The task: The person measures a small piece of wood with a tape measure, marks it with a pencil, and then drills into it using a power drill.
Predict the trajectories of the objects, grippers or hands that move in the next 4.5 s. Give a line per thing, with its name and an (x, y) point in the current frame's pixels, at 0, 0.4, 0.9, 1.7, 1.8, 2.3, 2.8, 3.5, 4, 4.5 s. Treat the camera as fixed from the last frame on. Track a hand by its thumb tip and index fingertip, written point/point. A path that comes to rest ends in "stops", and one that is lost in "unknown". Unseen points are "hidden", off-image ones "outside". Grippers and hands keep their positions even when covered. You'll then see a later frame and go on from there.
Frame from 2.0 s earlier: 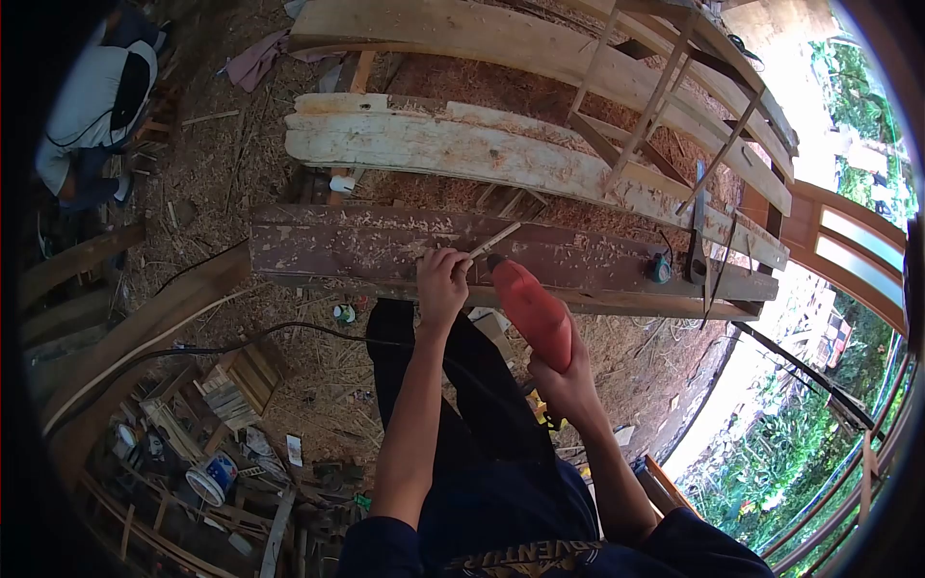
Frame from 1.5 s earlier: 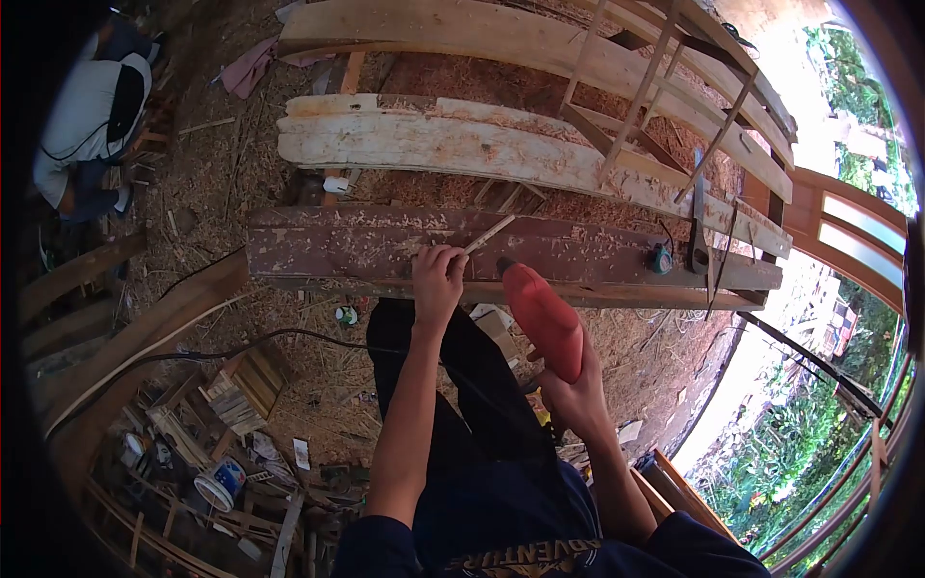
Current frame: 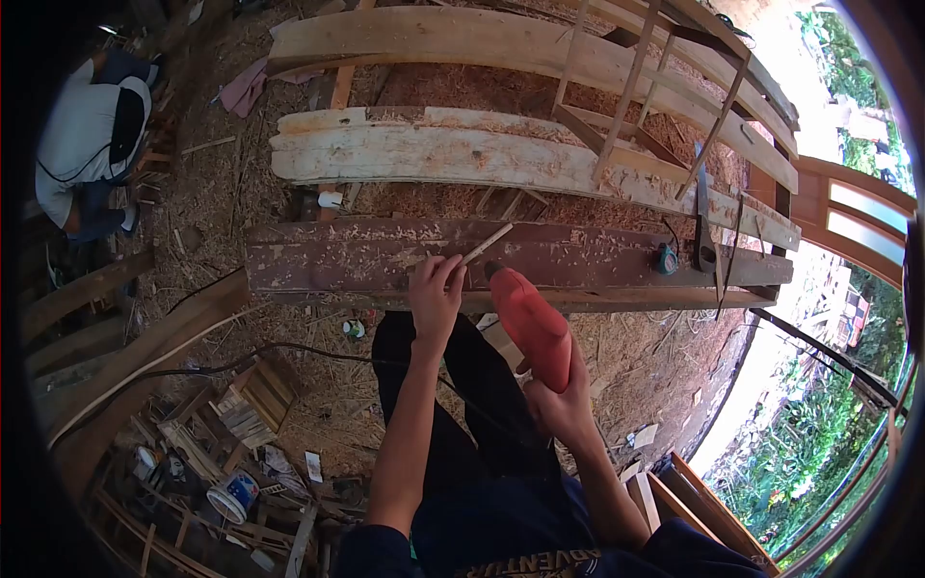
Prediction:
red power drill: (532, 327) (523, 327) (523, 328) (516, 329) (515, 329) (520, 319) (525, 310) (517, 307) stops
right hand: (531, 386)/(549, 317) (523, 386)/(541, 316) (522, 386)/(540, 318) (518, 382)/(537, 312) (517, 382)/(536, 310) (522, 373)/(539, 303) (527, 370)/(539, 308) (521, 364)/(537, 295) stops

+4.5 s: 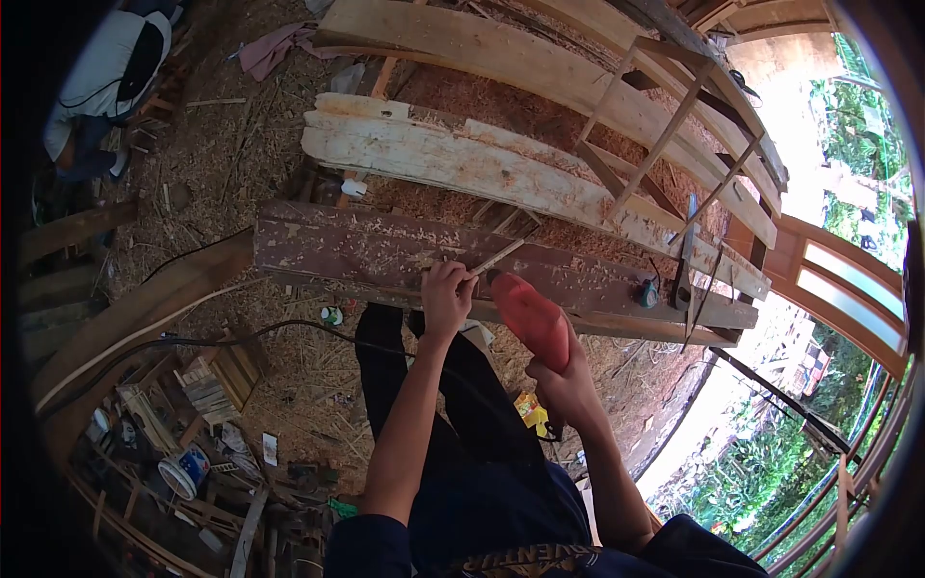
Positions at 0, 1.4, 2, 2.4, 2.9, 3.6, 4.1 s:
right hand: (533, 368)/(547, 309) (525, 378)/(546, 319) (526, 381)/(547, 320) (526, 381)/(547, 320) (534, 380)/(549, 326) stops

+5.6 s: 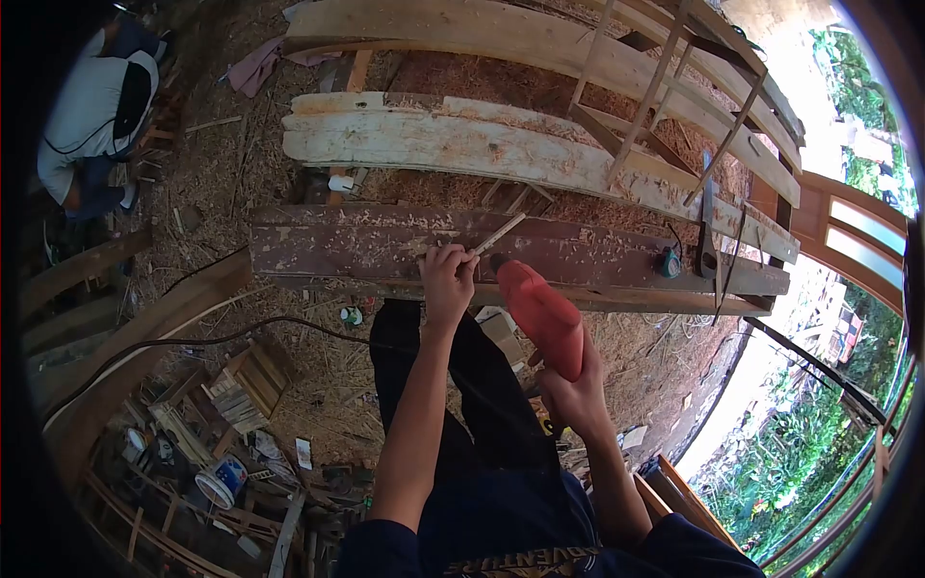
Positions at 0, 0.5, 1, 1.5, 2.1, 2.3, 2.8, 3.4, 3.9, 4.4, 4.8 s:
red power drill: (543, 318) (539, 316) (537, 317) (538, 310) (537, 315) (548, 319) (582, 319) (556, 328) (536, 314) stops
thin wooden stick: (491, 240) (491, 239) (491, 239) (490, 240) (491, 239) (491, 243) (469, 238) (489, 231) stops
left hand: (476, 256)/(469, 259) (476, 257)/(469, 259) (476, 257)/(469, 260) (476, 257)/(470, 259) (476, 259)/(471, 256) (475, 258)/(470, 252) (448, 251)/(457, 261) (465, 255)/(460, 247) (459, 261)/(470, 242) stops
right hand: (545, 369)/(552, 318) (540, 368)/(548, 317) (539, 373)/(551, 311) (540, 355)/(549, 315) (541, 373)/(553, 307) (546, 377)/(559, 323) (571, 376)/(586, 334) (551, 384)/(565, 337) (531, 371)/(550, 307) stops

